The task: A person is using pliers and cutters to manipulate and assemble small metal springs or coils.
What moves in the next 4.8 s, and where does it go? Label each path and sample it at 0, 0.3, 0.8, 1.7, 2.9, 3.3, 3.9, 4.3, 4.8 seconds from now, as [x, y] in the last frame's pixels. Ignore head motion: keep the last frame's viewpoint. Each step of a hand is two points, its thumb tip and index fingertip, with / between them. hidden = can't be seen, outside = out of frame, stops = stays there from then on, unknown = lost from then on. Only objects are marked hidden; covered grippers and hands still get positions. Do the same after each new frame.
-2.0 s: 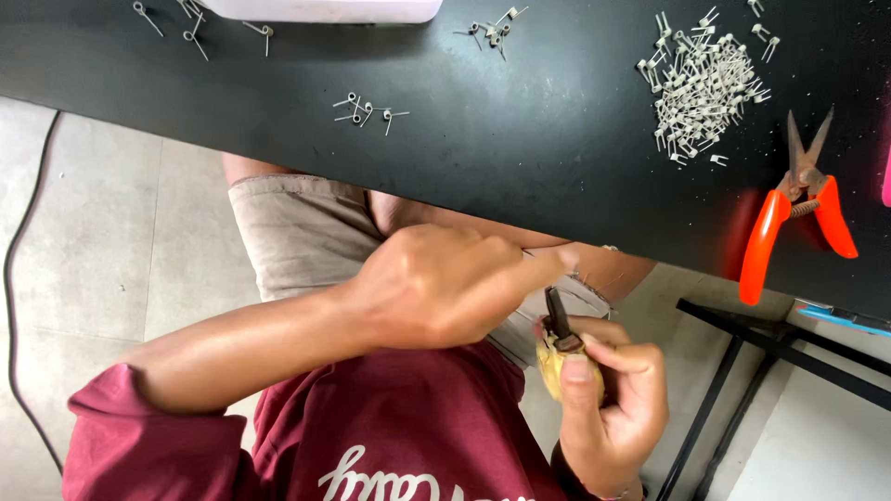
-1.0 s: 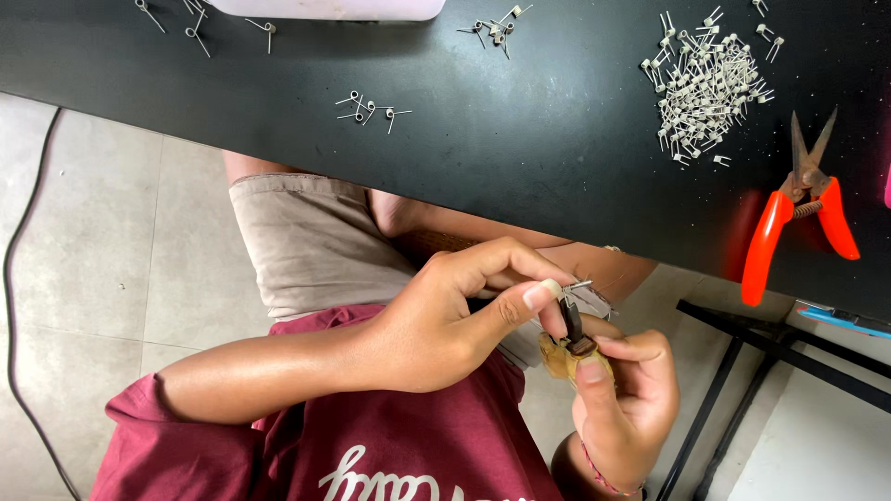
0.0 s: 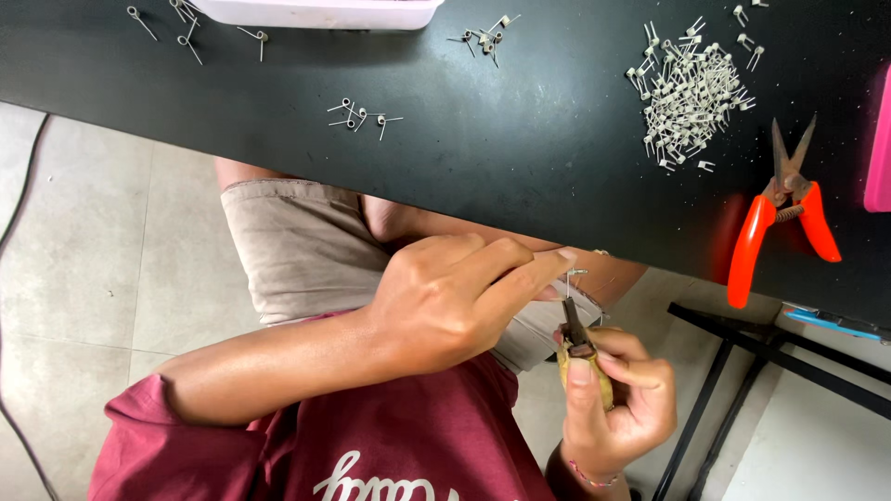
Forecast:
small metal coil spring: [569, 274] [569, 272] [572, 277] [558, 293] [566, 298] [565, 295] stops
left hand: [555, 273]/[563, 250] [544, 273]/[570, 252] [546, 276]/[564, 257] [529, 278]/[561, 297] [548, 318]/[550, 291] [514, 279]/[551, 276] [549, 311]/[560, 292] [530, 275]/[568, 290] [539, 293]/[569, 281]

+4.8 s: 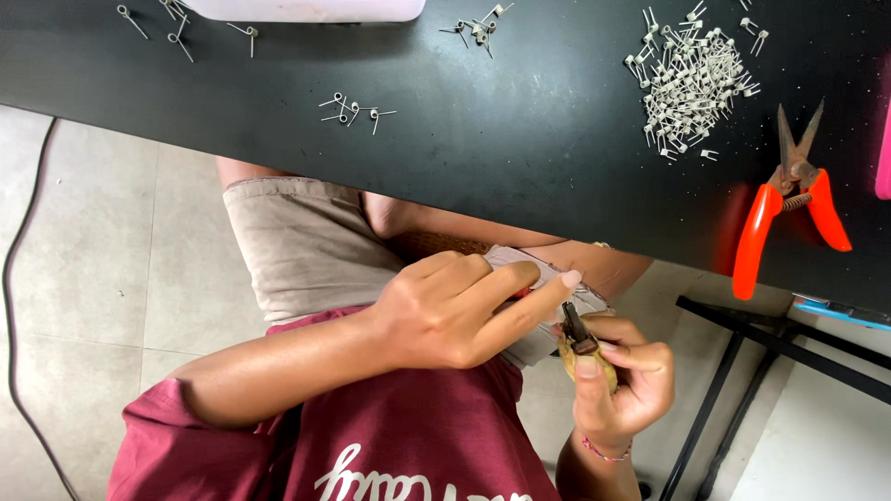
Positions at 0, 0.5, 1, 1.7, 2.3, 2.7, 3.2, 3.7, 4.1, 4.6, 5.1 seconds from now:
pliers with yellow wrapped handles: [583, 347] [581, 346] [587, 356] [591, 366] [593, 376] [603, 380] [580, 412] [572, 394] [584, 397] [600, 382] [579, 388]
red and black screwdriver: [521, 292] [492, 289] [502, 289] [516, 289] [531, 307] hidden hidden hidden [509, 352] [493, 343] [476, 333]
small metal coil spring: [565, 288] [567, 289] [571, 298] [575, 303] [575, 342] [574, 370] [542, 398] [534, 386] [531, 388] [544, 395] [557, 368]
left hand: [538, 293]/[568, 281] [544, 286]/[563, 256] [546, 291]/[566, 289] [562, 295]/[560, 289] [554, 301]/[556, 313] [561, 377]/[568, 356] [536, 395]/[544, 396] [539, 369]/[542, 385] [528, 377]/[535, 382] [532, 386]/[557, 344] [547, 363]/[533, 368]
right hand: [585, 359]/[611, 359] [583, 358]/[609, 360] [587, 366]/[612, 367] [593, 375]/[618, 378] [606, 389]/[624, 382] [625, 396]/[628, 376] [593, 430]/[580, 405] [568, 422]/[593, 410] [590, 411]/[600, 417] [612, 399]/[622, 384] [592, 406]/[597, 387]

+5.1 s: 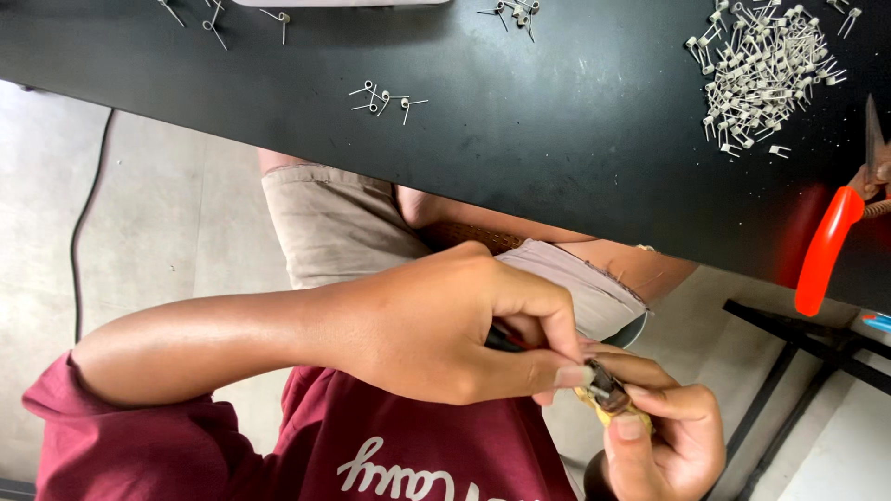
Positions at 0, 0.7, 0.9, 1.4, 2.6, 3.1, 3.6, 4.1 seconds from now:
pliers with yellow wrapped handles: [613, 399] [605, 393] [603, 389] [610, 389] [635, 433] [582, 483] [593, 485] [620, 460]
red and black screwdriver: [504, 338] [542, 319] [545, 319] [536, 319] [491, 359] [497, 374] [502, 367] [500, 359]
small metal coil spring: [590, 379] [614, 340] [621, 342] [630, 343] hidden hidden [548, 422] hidden
left hand: [580, 377]/[564, 380] [595, 333]/[575, 338] [597, 334]/[580, 337] [609, 333]/[604, 342] [525, 427]/[564, 404] [522, 440]/[510, 405] [522, 439]/[558, 411] [531, 414]/[545, 416]
right hand: [626, 420]/[633, 399] [617, 415]/[640, 407] [610, 411]/[635, 403] [618, 413]/[642, 409] outside/[658, 395] [538, 458]/[597, 492] [559, 437]/[591, 491] [581, 454]/[619, 443]

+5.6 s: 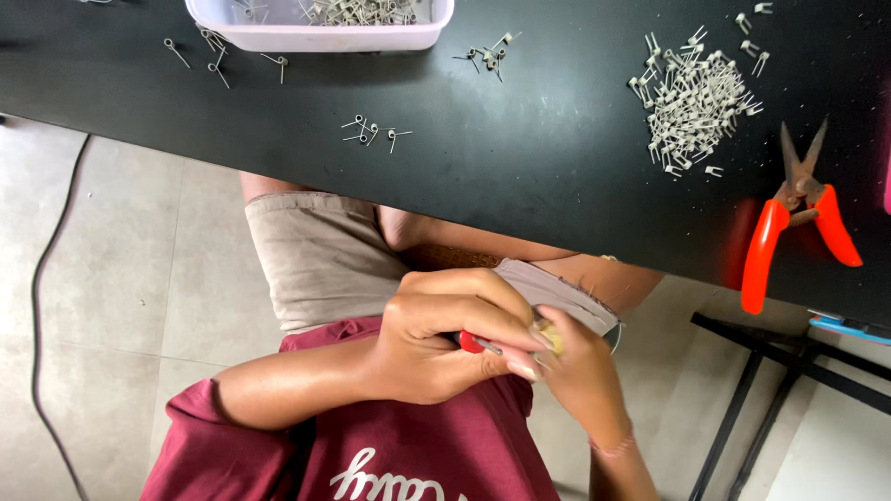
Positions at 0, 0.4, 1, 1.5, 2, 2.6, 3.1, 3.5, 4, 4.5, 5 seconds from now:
pliers with yellow wrapped handles: [547, 335] [532, 347] stops
orange-handled cutters: [800, 199] [800, 199] [854, 233] [646, 298] [637, 304] [658, 294] [813, 215] stops
red and black screwdriver: [471, 341] [508, 313] [569, 254] [608, 236] [601, 235] [605, 226] [520, 204] [510, 197] [467, 314] [479, 308] [478, 306]
small metal coil spring: hidden hidden [651, 258] [695, 245] [692, 247] [693, 238] [617, 215] [574, 202] [525, 187] stops
left hand: [535, 367]/[544, 345] [575, 323]/[576, 305] [638, 251]/[635, 255] [679, 229]/[667, 250] [676, 226]/[665, 252] [678, 224]/[665, 247] [492, 205]/[518, 203] [515, 181]/[529, 162] [493, 334]/[493, 327] [500, 318]/[498, 313] [498, 317]/[499, 311]
right hand: [515, 358]/[539, 316] [677, 324]/[679, 320] [835, 268]/outside [635, 346]/[688, 294] [632, 349]/[668, 299] [664, 341]/[699, 286] [789, 222]/outside [687, 233]/[693, 200] [557, 234]/[537, 218] [550, 239]/[532, 221] [525, 238]/[516, 206]

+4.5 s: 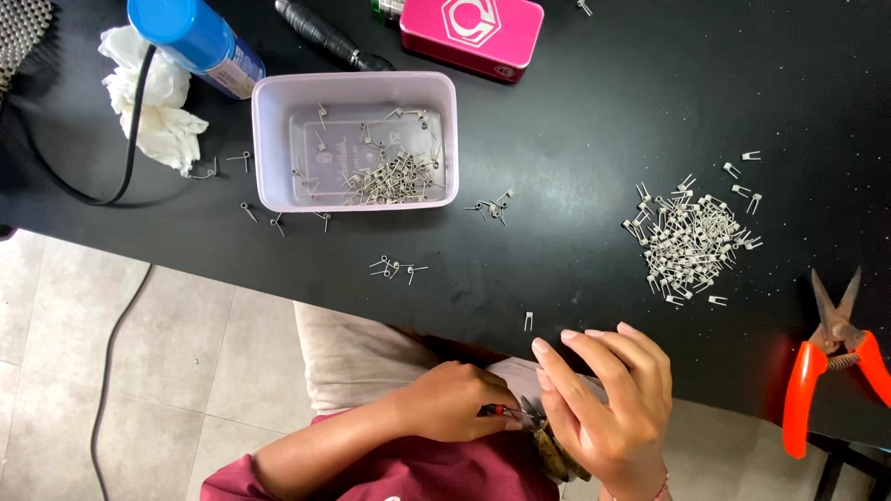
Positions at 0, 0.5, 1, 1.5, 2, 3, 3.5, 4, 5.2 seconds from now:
pliers with yellow wrapped handles: [551, 448] [551, 448] [551, 448] [551, 448] [551, 448] [551, 448] [551, 448] [551, 448] [592, 462]
red and black screwdriver: [497, 411] [497, 408] [492, 415] [476, 419] [485, 428] [470, 449] [471, 460] [471, 420] hidden
small metal coil spring: hidden hidden hidden hidden hidden [548, 432] [540, 452] [533, 435] [558, 401]
small bunch of metal springs: [496, 207] [496, 207] [496, 207] [494, 220] [504, 245] [528, 279] stops
left hand: [517, 424]/[516, 416] [515, 422]/[517, 413] [507, 430]/[511, 418] [491, 438]/[496, 420] [499, 446]/[504, 429] [487, 461]/[503, 439] [496, 470]/[512, 450] [519, 439]/[527, 422] [538, 421]/[542, 412]
right hand: [554, 366]/[537, 348] [529, 367]/[522, 334] [524, 261]/[523, 241] [481, 234]/[477, 221] [503, 267]/[502, 248] [568, 426]/[572, 405] [574, 451]/[572, 438] [567, 426]/[569, 392] [594, 489]/[615, 472]

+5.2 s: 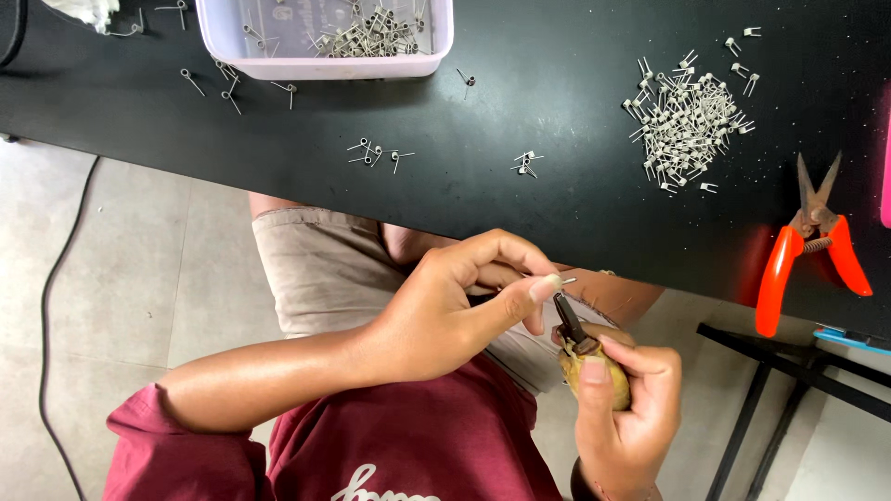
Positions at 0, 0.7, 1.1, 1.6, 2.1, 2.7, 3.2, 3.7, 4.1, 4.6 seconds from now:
small metal coil spring: [560, 283] [558, 280] [543, 272] [555, 296] [550, 294] [562, 308] [551, 297] [552, 292] [563, 284] [563, 281]
left hand: [549, 289]/[550, 285] [545, 284]/[554, 280] [499, 270]/[546, 262] [527, 300]/[540, 305] [525, 300]/[553, 291] [536, 309]/[555, 313] [523, 298]/[550, 295] [526, 292]/[547, 299] [543, 293]/[548, 272] [530, 279]/[554, 265]
right hand: [592, 367]/[610, 354] [581, 362]/[603, 358] [571, 360]/[593, 358] [596, 374]/[614, 361] [568, 367]/[592, 362] [597, 375]/[610, 360] [586, 375]/[599, 361] [571, 371]/[597, 367] [573, 375]/[604, 377] [574, 375]/[604, 379]

